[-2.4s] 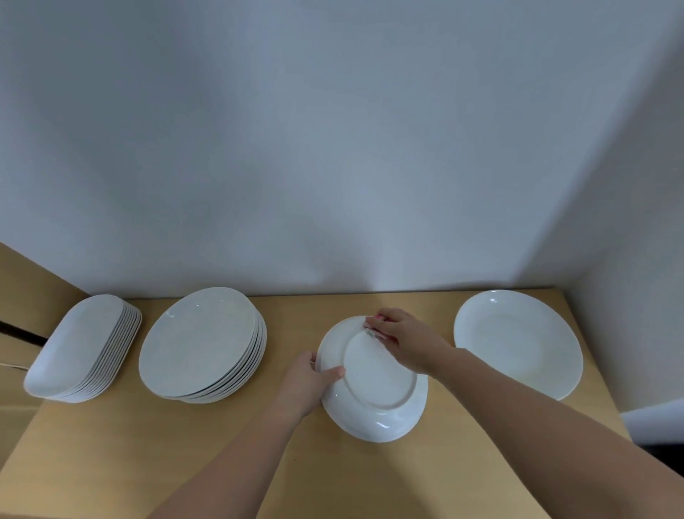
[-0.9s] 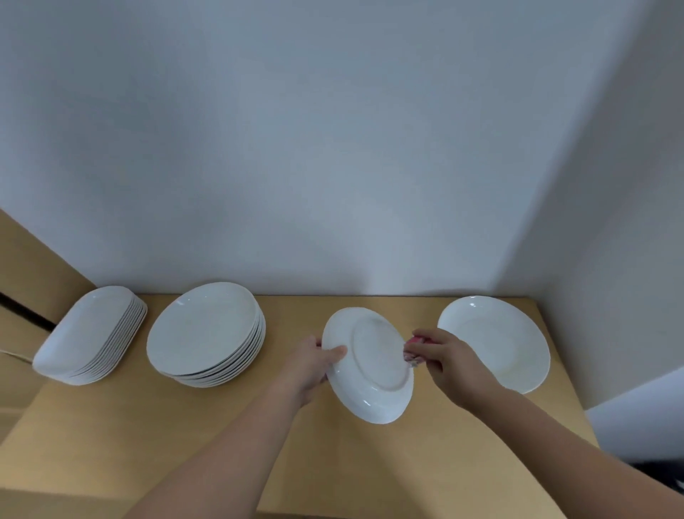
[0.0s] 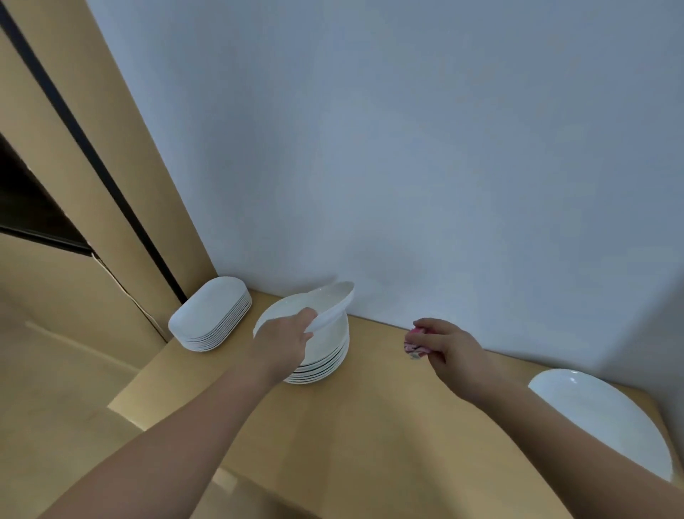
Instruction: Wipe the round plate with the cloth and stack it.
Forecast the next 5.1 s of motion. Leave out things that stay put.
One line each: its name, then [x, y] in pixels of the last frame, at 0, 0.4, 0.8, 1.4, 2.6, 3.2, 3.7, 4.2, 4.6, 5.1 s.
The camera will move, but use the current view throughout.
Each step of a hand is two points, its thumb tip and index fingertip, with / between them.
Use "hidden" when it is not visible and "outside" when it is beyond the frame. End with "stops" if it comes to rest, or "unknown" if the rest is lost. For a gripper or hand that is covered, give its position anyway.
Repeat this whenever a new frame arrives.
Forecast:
round white plate: [324, 307] [296, 323] [302, 325] [292, 330] stops
round white plate: [602, 424] [602, 424] [602, 424] [602, 424] [592, 437] [584, 444] [589, 448] [590, 446] [586, 448] [583, 446]
pink cloth: [416, 342] [408, 342] [406, 349] [440, 363] [583, 439] [553, 430] [605, 485] [621, 457] [559, 408] [614, 501]
left hand: [310, 325]/[312, 315] [295, 342]/[301, 341] [298, 358]/[302, 364] [363, 349]/[363, 353] [537, 426]/[549, 436] [520, 406]/[532, 424] [524, 413]/[545, 418] [530, 414]/[549, 410] [526, 408]/[544, 415] [524, 406]/[529, 411]
right hand: [435, 348]/[411, 343] [427, 347]/[401, 340] [421, 354]/[398, 346] [459, 373]/[434, 360] [583, 464]/[558, 421] [542, 442]/[526, 414] [624, 505]/[577, 490] [634, 485]/[600, 461] [565, 428]/[538, 399] [636, 500]/[594, 487]

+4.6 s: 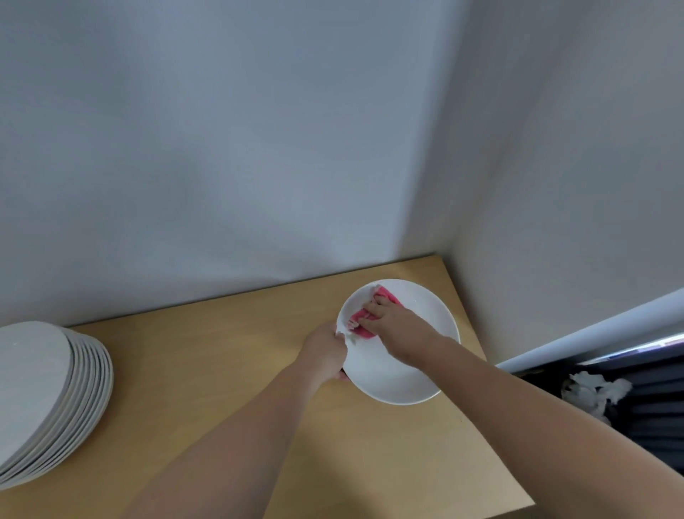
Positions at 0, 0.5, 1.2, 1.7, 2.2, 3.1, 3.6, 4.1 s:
round white plate: [398, 341] [396, 344] [396, 341] [393, 330] [308, 385] [238, 399] [238, 403] [243, 388]
pink cloth: [371, 312] [422, 385] [455, 360] [466, 332] [365, 313] [247, 311] [287, 333] [310, 379]
left hand: [339, 334]/[357, 330] [336, 334]/[344, 334] [384, 407]/[403, 376] [386, 359]/[398, 345] [286, 346]/[286, 368] [218, 392]/[218, 368] [214, 408]/[201, 394] [221, 391]/[207, 382]
right hand: [379, 330]/[353, 312] [436, 375]/[407, 379] [478, 355]/[443, 341] [486, 328]/[453, 316] [387, 309]/[351, 305] [284, 321]/[222, 303] [297, 337]/[270, 318] [303, 380]/[288, 367]

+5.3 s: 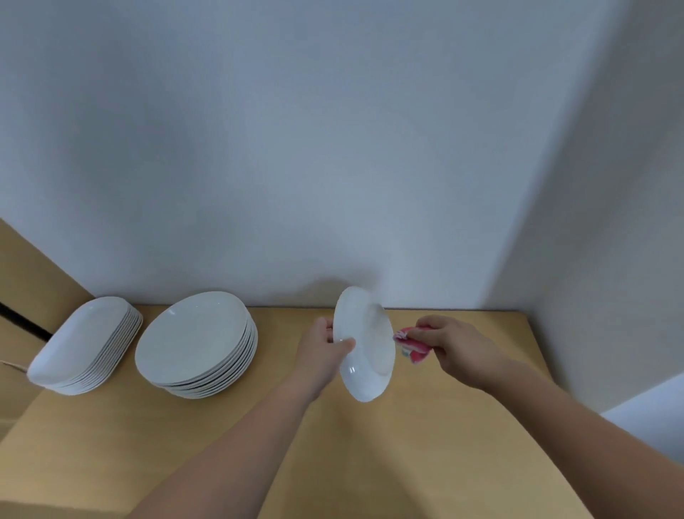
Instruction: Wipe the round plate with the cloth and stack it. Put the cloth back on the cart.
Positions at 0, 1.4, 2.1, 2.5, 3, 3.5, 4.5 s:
round white plate: [364, 344] [182, 339] [190, 333] stops
pink cloth: [413, 344] [259, 331] [226, 353] [458, 495] hidden hidden hidden
left hand: [350, 341]/[343, 326] [160, 386]/[192, 360] [224, 357]/[229, 328] [464, 466]/[491, 404] unknown
right hand: [424, 341]/[397, 337] [285, 318]/[249, 319] [242, 340]/[232, 339] [511, 475]/[464, 428] unknown

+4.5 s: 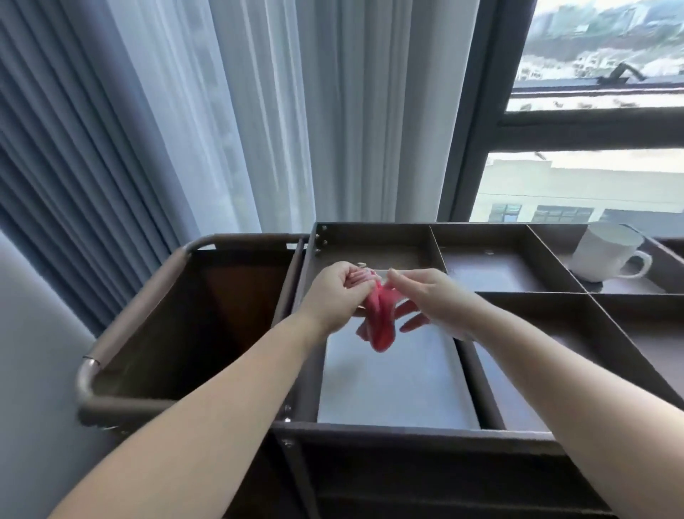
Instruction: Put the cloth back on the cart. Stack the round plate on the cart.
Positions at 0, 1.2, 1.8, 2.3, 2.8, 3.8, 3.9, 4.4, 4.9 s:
pink cloth: [379, 310] [400, 324] [379, 323] stops
left hand: [376, 280]/[372, 279] [373, 323]/[358, 330] [343, 332]/[341, 328] outside unknown
right hand: [382, 275]/[371, 292] [396, 271]/[367, 272] [342, 264]/[333, 271] outside unknown

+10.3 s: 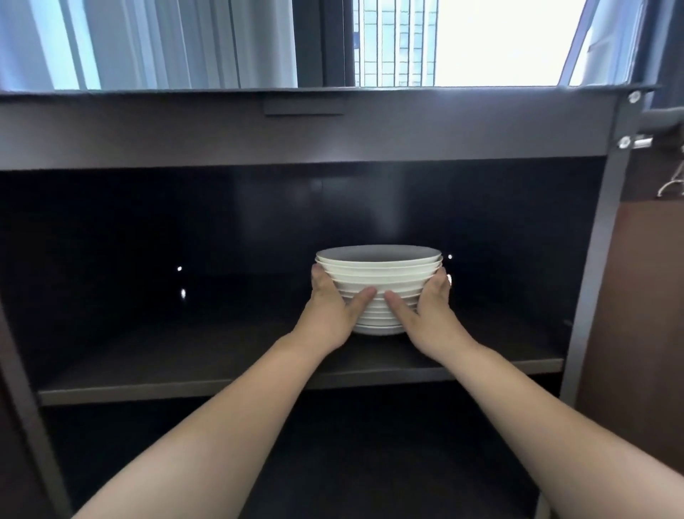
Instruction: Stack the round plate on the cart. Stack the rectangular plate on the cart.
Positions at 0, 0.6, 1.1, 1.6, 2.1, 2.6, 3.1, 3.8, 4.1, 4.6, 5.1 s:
round white plate: [379, 255] [376, 240] hidden hidden hidden hidden hidden hidden hidden hidden hidden
stack of round white plates: [379, 289] [377, 262] [382, 155] hidden hidden hidden hidden hidden hidden hidden hidden
left hand: [374, 286]/[322, 256] [347, 284]/[326, 260] outside unknown
right hand: [383, 293]/[434, 263] [368, 290]/[379, 252] [99, 207]/[101, 192] unknown

